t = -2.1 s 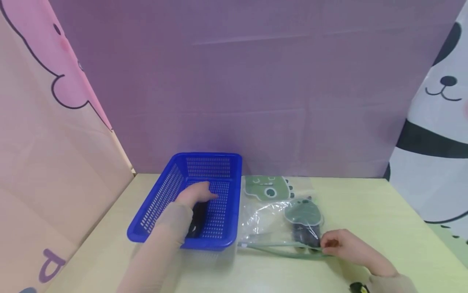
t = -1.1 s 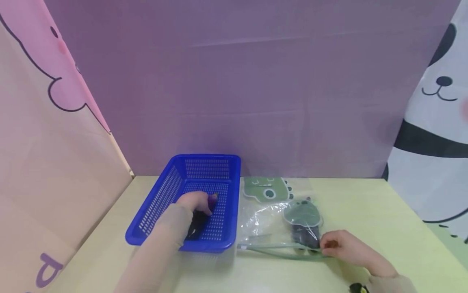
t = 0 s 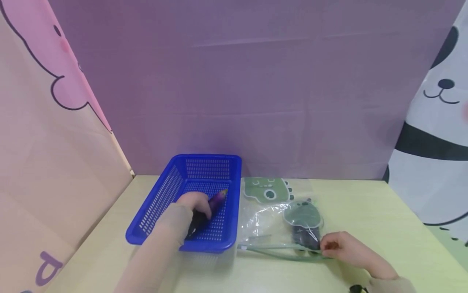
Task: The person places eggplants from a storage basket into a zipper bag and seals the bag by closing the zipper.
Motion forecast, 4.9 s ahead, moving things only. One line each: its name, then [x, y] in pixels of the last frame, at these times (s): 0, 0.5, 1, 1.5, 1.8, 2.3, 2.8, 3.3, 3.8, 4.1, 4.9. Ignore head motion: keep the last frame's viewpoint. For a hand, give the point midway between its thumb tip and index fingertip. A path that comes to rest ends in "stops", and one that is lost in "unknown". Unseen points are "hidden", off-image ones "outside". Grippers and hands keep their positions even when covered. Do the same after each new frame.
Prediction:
purple eggplant with pale stem: [205, 213] [205, 208] [206, 201] [206, 198] [206, 196] [209, 190] [212, 184] [222, 179] [239, 184] [249, 192] [263, 216]
left hand: [210, 214] [212, 208] [216, 192] [215, 192] [216, 197] [214, 183] [216, 177] [229, 174] [244, 187] [253, 196] [266, 219]

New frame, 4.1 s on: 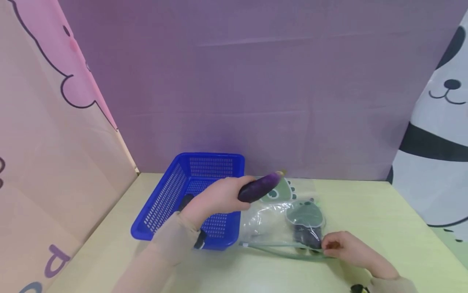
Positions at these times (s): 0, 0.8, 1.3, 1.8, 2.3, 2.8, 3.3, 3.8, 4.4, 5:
purple eggplant with pale stem: [252, 191] [265, 214] [268, 220] [261, 212] [257, 210] [269, 224] [277, 247] [270, 261] [266, 262] [265, 258]
left hand: [256, 195] [268, 217] [271, 224] [267, 213] [261, 210] [273, 224] [279, 252] [274, 266] [266, 269] [264, 260]

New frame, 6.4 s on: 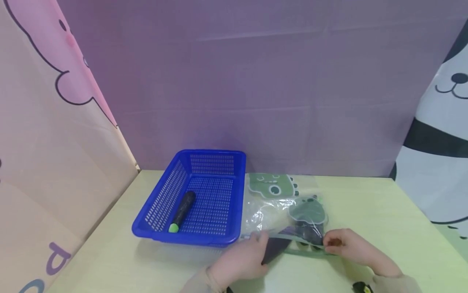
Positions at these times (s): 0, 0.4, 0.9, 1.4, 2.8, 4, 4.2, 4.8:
purple eggplant with pale stem: [271, 251] [273, 248] [276, 248] [278, 246] [281, 243] [285, 240] stops
left hand: [267, 253] [270, 259] [268, 271] [270, 270] [272, 266] [283, 255] stops

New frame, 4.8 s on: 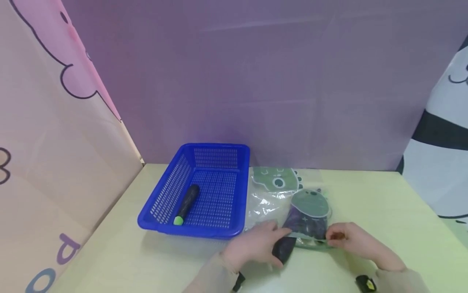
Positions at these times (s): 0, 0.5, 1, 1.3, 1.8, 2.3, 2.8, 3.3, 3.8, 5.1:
purple eggplant with pale stem: [290, 234] [289, 233] [290, 231] [290, 230] [290, 229] [291, 227] [293, 223] [293, 221] [293, 218] [293, 211]
left hand: [289, 248] [289, 249] [290, 247] [289, 247] [290, 246] [292, 245] [296, 238] [296, 235] [294, 232] [291, 227]

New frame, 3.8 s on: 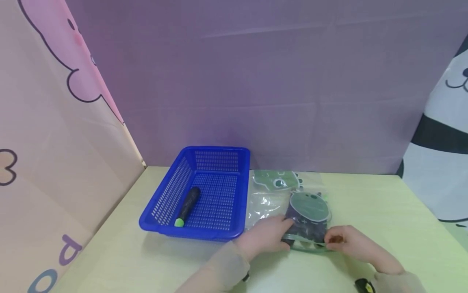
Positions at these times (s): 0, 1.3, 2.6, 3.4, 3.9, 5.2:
left hand: [294, 235] [291, 229] [292, 228] [296, 236] [300, 231] [286, 212]

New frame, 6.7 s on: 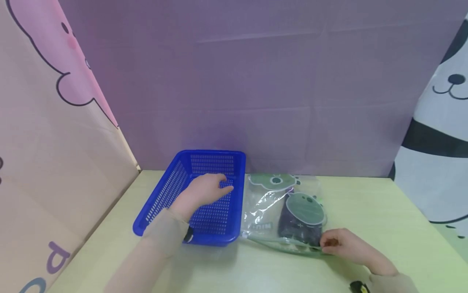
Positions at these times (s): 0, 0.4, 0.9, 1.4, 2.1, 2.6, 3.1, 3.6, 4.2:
dark eggplant with green stem: [185, 211] [185, 211] [185, 211] [185, 211] [185, 211] [187, 211] [187, 210] [189, 206] [193, 199]
left hand: [232, 183] [220, 179] [207, 183] [201, 193] [198, 202] [194, 200] [194, 201] [196, 200] [201, 183]

